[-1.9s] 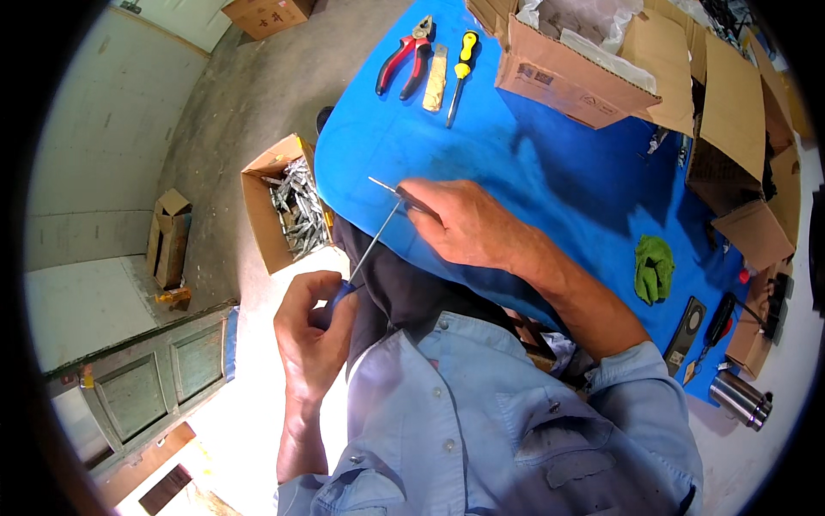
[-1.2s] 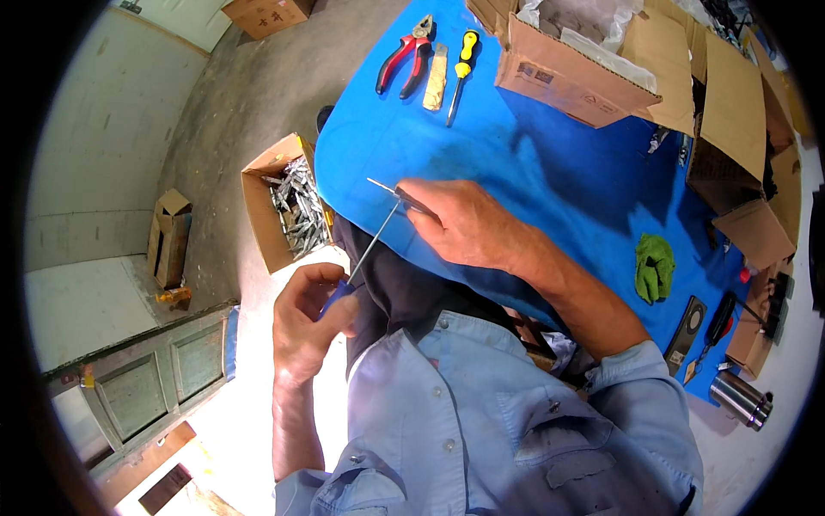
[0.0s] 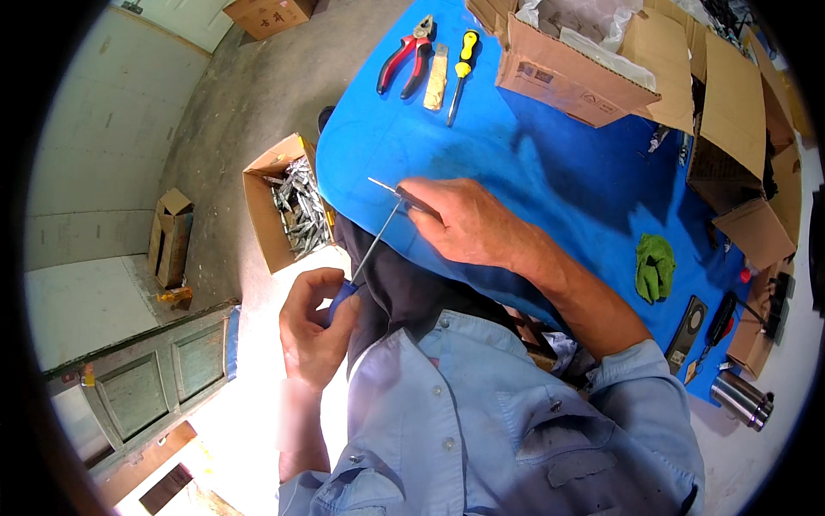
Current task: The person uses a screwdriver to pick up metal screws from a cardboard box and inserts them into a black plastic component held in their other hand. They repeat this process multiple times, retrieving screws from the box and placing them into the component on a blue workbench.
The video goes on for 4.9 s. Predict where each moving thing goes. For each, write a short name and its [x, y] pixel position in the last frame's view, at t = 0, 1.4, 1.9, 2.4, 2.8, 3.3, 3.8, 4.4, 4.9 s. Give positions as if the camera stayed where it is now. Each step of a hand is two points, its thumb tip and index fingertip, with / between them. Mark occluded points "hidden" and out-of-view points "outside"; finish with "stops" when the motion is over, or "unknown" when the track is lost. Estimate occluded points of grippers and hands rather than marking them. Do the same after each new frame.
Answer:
left hand: [353, 300]/[338, 275] [342, 279]/[354, 270] [352, 289]/[345, 269] [366, 296]/[348, 271] [347, 283]/[353, 273] [363, 289]/[351, 269] [359, 285]/[354, 265] [358, 286]/[354, 262] [350, 282]/[359, 264]

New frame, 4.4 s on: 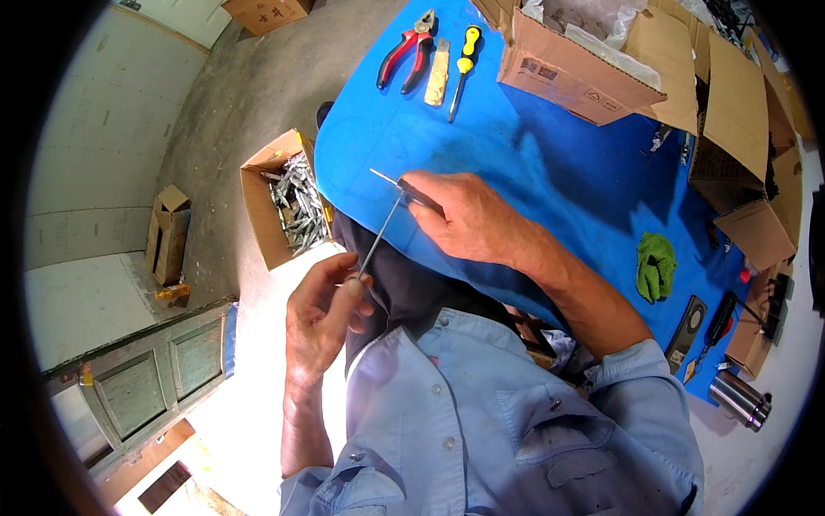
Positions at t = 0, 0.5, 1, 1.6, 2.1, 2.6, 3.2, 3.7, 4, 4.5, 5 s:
blue-handled screwdriver: [362, 268] [362, 268] [350, 254] [373, 186] [370, 183] [369, 178] [363, 221] [372, 240] stops
long black plastic component: [424, 199] [424, 200] [430, 193] [423, 197] [419, 198] [418, 196] [432, 187] stops
thin metal rod with fitting: [387, 178] [387, 179] [391, 169] [388, 174] [387, 178] [386, 174] [394, 160] [397, 158] [395, 161] stops
left hand: [357, 284]/[353, 259] [349, 280]/[358, 261] [362, 276]/[356, 266] [399, 198]/[394, 199] [395, 189]/[394, 199] [392, 184]/[395, 198] [363, 231]/[374, 215] [365, 278]/[358, 237] [369, 282]/[364, 244] stops
right hand: [415, 208]/[407, 185] [415, 209]/[409, 187] [420, 203]/[416, 191] [419, 207]/[406, 182] [419, 210]/[405, 182] [419, 210]/[405, 183] [424, 198]/[409, 179] [423, 191]/[400, 168] [423, 194]/[400, 171] stops

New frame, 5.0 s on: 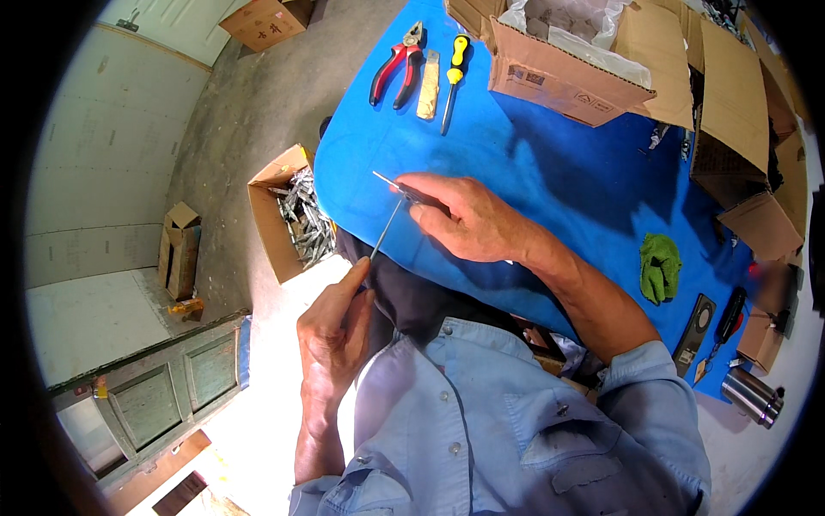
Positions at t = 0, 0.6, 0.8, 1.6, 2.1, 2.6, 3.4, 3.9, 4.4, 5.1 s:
blue-handled screwdriver: [371, 258] [365, 265] [365, 265] [364, 267] [362, 278] [360, 277] [368, 274] [354, 256] [379, 200] [332, 175]
long black plastic component: [432, 201] [430, 203] [430, 204] [423, 210] [420, 211] [421, 211] [421, 210] [427, 205] [422, 209] [415, 200]
left hand: [365, 297]/[362, 264] [361, 301]/[359, 270] [360, 300]/[359, 268] [356, 302]/[359, 273] [360, 298]/[358, 285] [354, 292]/[356, 281] [356, 281]/[374, 287] [376, 268]/[374, 265] [399, 207]/[398, 209] [358, 185]/[362, 195]

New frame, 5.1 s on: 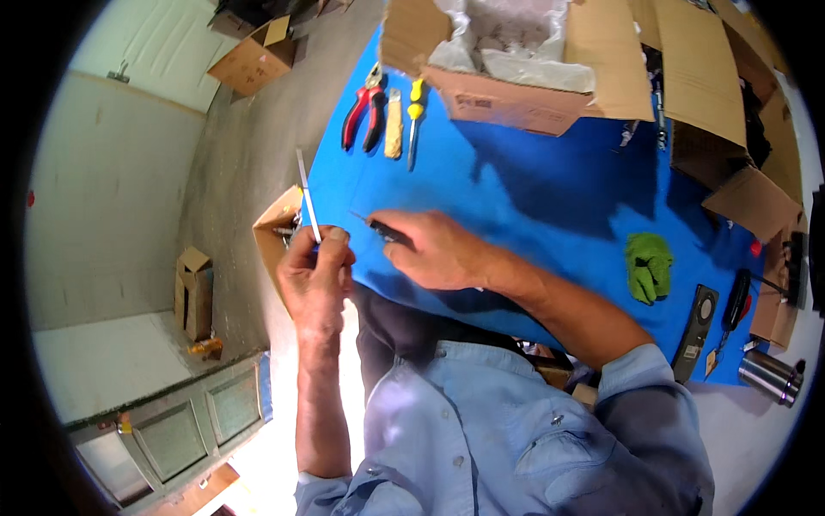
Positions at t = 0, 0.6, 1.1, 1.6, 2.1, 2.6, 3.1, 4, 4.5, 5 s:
blue-handled screwdriver: [313, 222] outside outside [328, 191] [330, 202] [336, 201] [341, 197] [349, 232] [360, 228] [359, 242]
long black plastic component: [393, 235] [392, 229] [407, 210] [406, 231] [411, 236] [413, 241] [415, 240] [405, 230] [417, 235] [423, 225]
thin metal rod with fitting: [362, 218] [362, 208] [374, 186] [368, 212] [363, 210] [366, 213] [369, 215] [363, 201] [374, 195] [383, 223]
left hand: [336, 229]/[342, 236] [460, 9]/[445, 16] [381, 19]/[369, 35] [357, 188]/[362, 199] [348, 193]/[359, 210] [353, 193]/[366, 213] [358, 194]/[368, 219] [381, 232]/[383, 244] [395, 230]/[395, 245] [392, 248]/[390, 259]
right hand: [391, 248]/[373, 224] [381, 238]/[374, 226] [388, 218]/[380, 226] [388, 232]/[384, 243] [398, 246]/[398, 257] [399, 256]/[395, 257] [405, 253]/[396, 255] [396, 235]/[377, 212] [396, 218]/[375, 204] [408, 194]/[385, 193]

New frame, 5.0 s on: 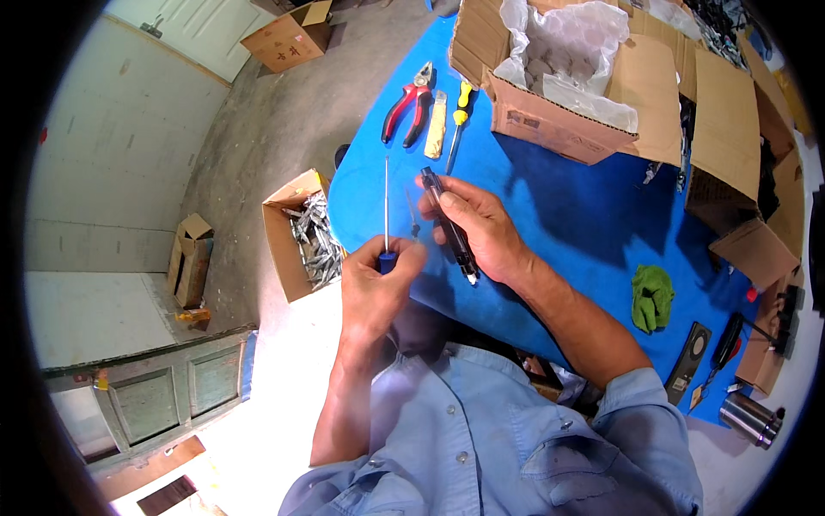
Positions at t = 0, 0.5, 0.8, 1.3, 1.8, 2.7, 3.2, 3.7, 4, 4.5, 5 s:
blue-handled screwdriver: [387, 235] [357, 263] [346, 276] [362, 294] [418, 305] [338, 219] [341, 242] [339, 245] [342, 246] [342, 227] [355, 213]
long black plastic component: [451, 228] [453, 231] [456, 228] [463, 215] [465, 229] [465, 229] [465, 229] [465, 229] [465, 229] [465, 229] [473, 234]
thin metal rod with fitting: [414, 219] [376, 240] [358, 256] [383, 280] [449, 306] outside hidden hidden hidden hidden hidden
left hand: [419, 245]/[414, 256] [388, 269]/[387, 278] [373, 286]/[376, 293] [394, 312]/[388, 311] [441, 329]/[436, 330] [365, 219]/[366, 232] [372, 237]/[367, 245] [372, 240]/[365, 246] [376, 242]/[368, 247] [371, 226]/[371, 236] [381, 214]/[380, 224]
right hand: [444, 196]/[420, 191] [440, 211]/[422, 189] [442, 213]/[429, 189] [458, 228]/[438, 203] [470, 296]/[454, 289] [683, 10]/[677, 7] [647, 6]/[650, 10] [646, 14]/[644, 15] [653, 12]/[653, 14] outside [483, 260]/[493, 240]

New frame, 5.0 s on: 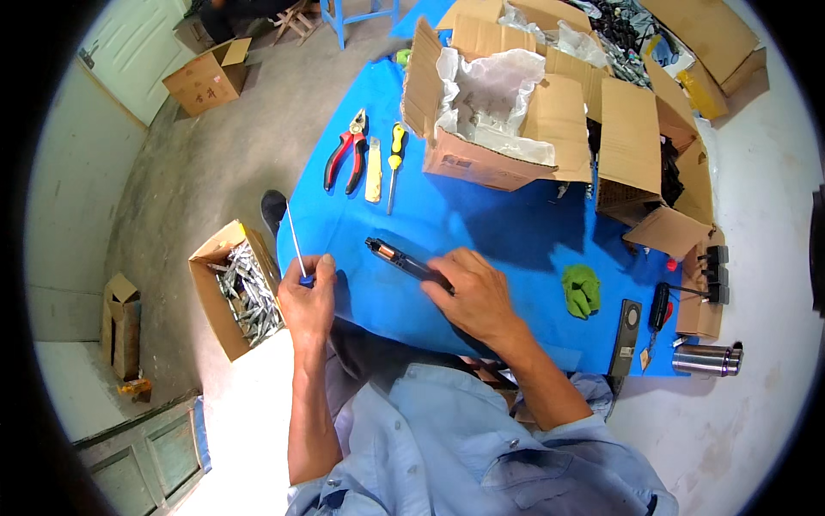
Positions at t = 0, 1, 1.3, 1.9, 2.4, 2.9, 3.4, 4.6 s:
blue-handled screwdriver: [300, 262] [289, 261] [287, 261] [289, 258] [293, 252] [327, 248] [354, 240] hidden
long black plastic component: [415, 267] [681, 222] [685, 192] hidden hidden hidden hidden hidden
left hand: [326, 260]/[324, 269] [317, 254]/[316, 263] [313, 255]/[312, 264] [316, 253]/[314, 263] [320, 249]/[309, 250] [340, 260]/[318, 231] [376, 276]/[349, 247] [269, 347]/[263, 334]
right hand: [428, 288]/[433, 269] [666, 238]/[675, 225] [681, 185]/[686, 183] [554, 286]/[553, 278] [512, 317]/[515, 309] [515, 317]/[515, 308] [436, 357]/[428, 349] [289, 346]/[285, 340]

